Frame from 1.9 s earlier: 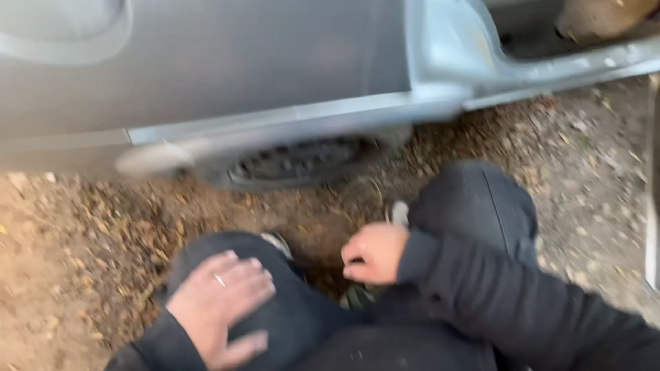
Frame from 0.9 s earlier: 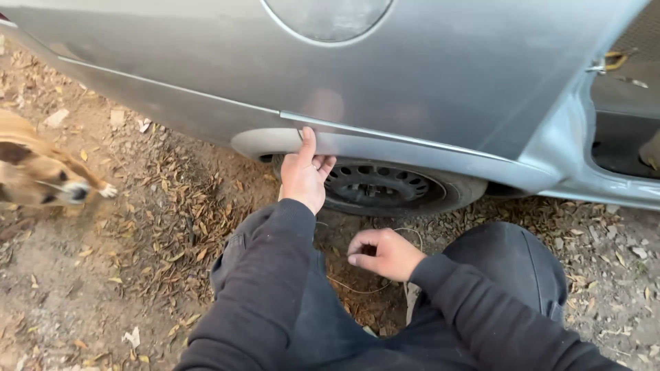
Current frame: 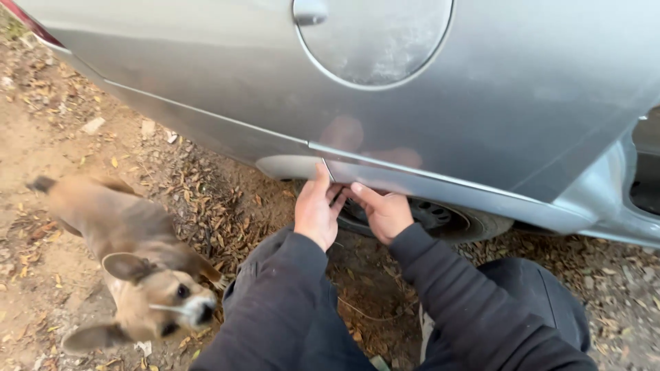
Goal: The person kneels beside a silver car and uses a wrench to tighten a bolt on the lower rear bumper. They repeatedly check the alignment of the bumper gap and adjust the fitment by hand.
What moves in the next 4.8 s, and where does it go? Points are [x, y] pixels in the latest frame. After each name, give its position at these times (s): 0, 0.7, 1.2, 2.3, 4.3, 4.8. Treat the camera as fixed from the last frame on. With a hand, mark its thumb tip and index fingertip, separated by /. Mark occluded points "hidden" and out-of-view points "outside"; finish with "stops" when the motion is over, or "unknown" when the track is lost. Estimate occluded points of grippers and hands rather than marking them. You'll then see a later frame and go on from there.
silver wheel arch trim: [438, 189] [434, 197] [443, 200] [431, 198] [468, 208] [468, 208]
right hand: [359, 186]/[357, 171] [337, 178]/[341, 165] [339, 180]/[345, 162] [344, 195]/[340, 167] [618, 117]/[620, 105] [616, 108]/[619, 109]

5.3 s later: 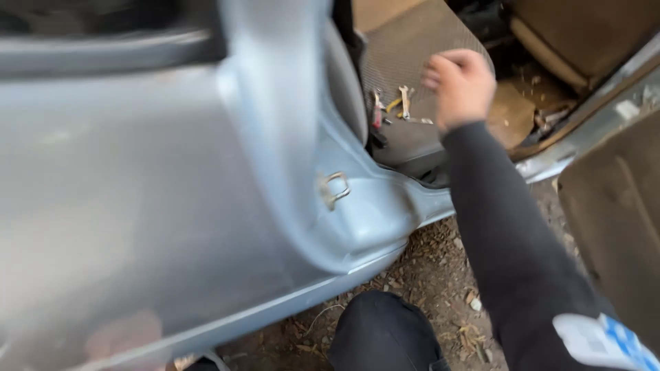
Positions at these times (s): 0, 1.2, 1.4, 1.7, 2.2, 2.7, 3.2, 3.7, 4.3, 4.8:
silver wheel arch trim: [247, 321] [255, 277] [257, 275] [259, 274] [271, 265] [279, 265] [279, 266] stops
left hand: [62, 348]/[95, 317] [140, 304]/[152, 307] [147, 302]/[159, 305] [147, 302]/[160, 302] [154, 308]/[159, 298] [183, 307]/[181, 298] [191, 304]/[190, 294] [177, 305]/[174, 300] stops
right hand: [439, 62]/[446, 55] [173, 301]/[163, 274] [173, 308]/[152, 285] [181, 298]/[163, 271] [168, 310]/[168, 277] [198, 296]/[200, 290] [199, 296]/[200, 298] [202, 284]/[199, 277] [205, 280]/[205, 264] [201, 295]/[199, 274]

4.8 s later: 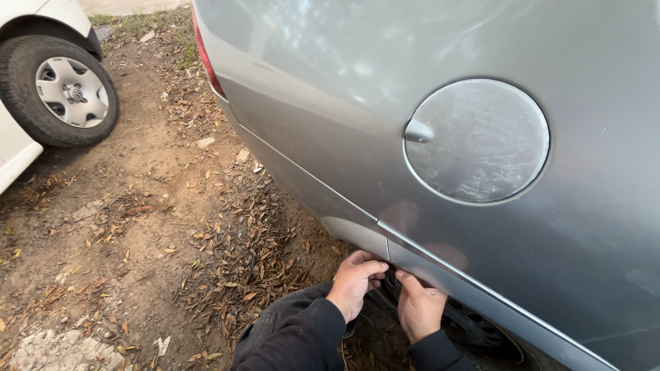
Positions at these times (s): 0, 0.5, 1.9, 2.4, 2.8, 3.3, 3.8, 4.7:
right hand: [402, 271]/[414, 257] [403, 274]/[409, 245] [406, 268]/[415, 245] [402, 268]/[413, 243] [408, 274]/[406, 244] stops

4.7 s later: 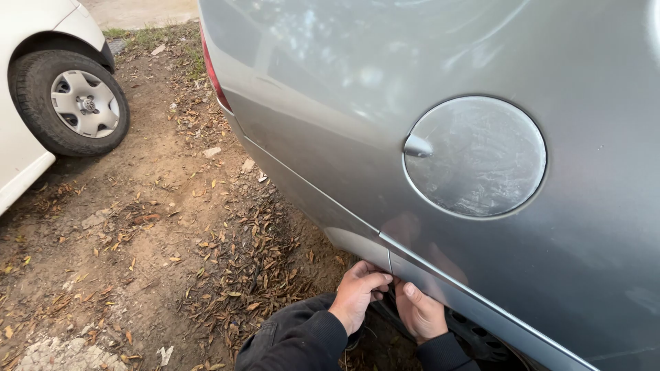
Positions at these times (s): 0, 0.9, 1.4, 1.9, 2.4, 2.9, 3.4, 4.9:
silver wheel arch trim: [487, 319] [486, 318] [487, 318] [487, 318] [487, 317] [485, 317] [490, 318] [501, 326]
left hand: [387, 275]/[385, 271] [386, 274]/[384, 270] [387, 272]/[385, 270] [387, 272]/[385, 270] [388, 272]/[386, 269] [387, 270]/[385, 268] [396, 262]/[378, 278] [395, 248]/[377, 265]
right hand: [410, 283]/[407, 254] [413, 285]/[409, 254] [414, 284]/[414, 251] [414, 285]/[411, 253] [415, 284]/[412, 253] [414, 281]/[410, 253] [409, 275]/[411, 251] [396, 263]/[402, 245]

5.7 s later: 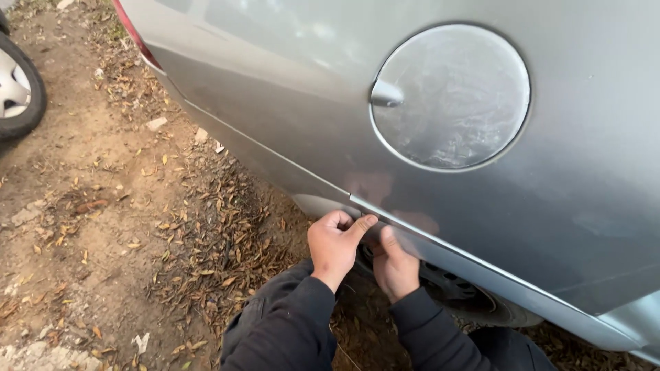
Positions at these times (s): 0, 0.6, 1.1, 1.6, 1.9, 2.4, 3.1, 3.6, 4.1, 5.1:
silver wheel arch trim: [483, 280] [476, 284] [467, 268] [466, 271] [464, 275] [460, 273] [464, 276] [465, 266] [472, 276] [468, 274]
left hand: [372, 217]/[353, 236] [370, 217]/[353, 235] [355, 216]/[352, 241] [363, 215]/[361, 239] [361, 216]/[361, 240] [346, 214]/[354, 230] [360, 214]/[367, 219] [360, 212]/[369, 216] [363, 213]/[371, 216] [358, 220]/[368, 229]
right hand: [385, 230]/[383, 214] [379, 230]/[380, 216] [382, 235]/[374, 239] [387, 234]/[378, 240] [386, 234]/[375, 248] [373, 225]/[366, 230] [379, 234]/[376, 230] [388, 232]/[380, 228] [389, 235]/[384, 228] [377, 232]/[368, 215]

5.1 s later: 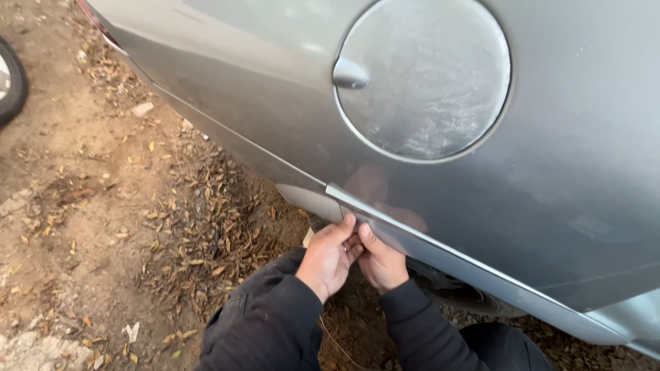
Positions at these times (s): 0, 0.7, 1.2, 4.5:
silver wheel arch trim: [459, 269] [461, 272] [462, 270] [422, 260]
left hand: [345, 215]/[357, 224] [351, 217]/[356, 217] [354, 217]/[355, 218] [315, 234]/[313, 233]

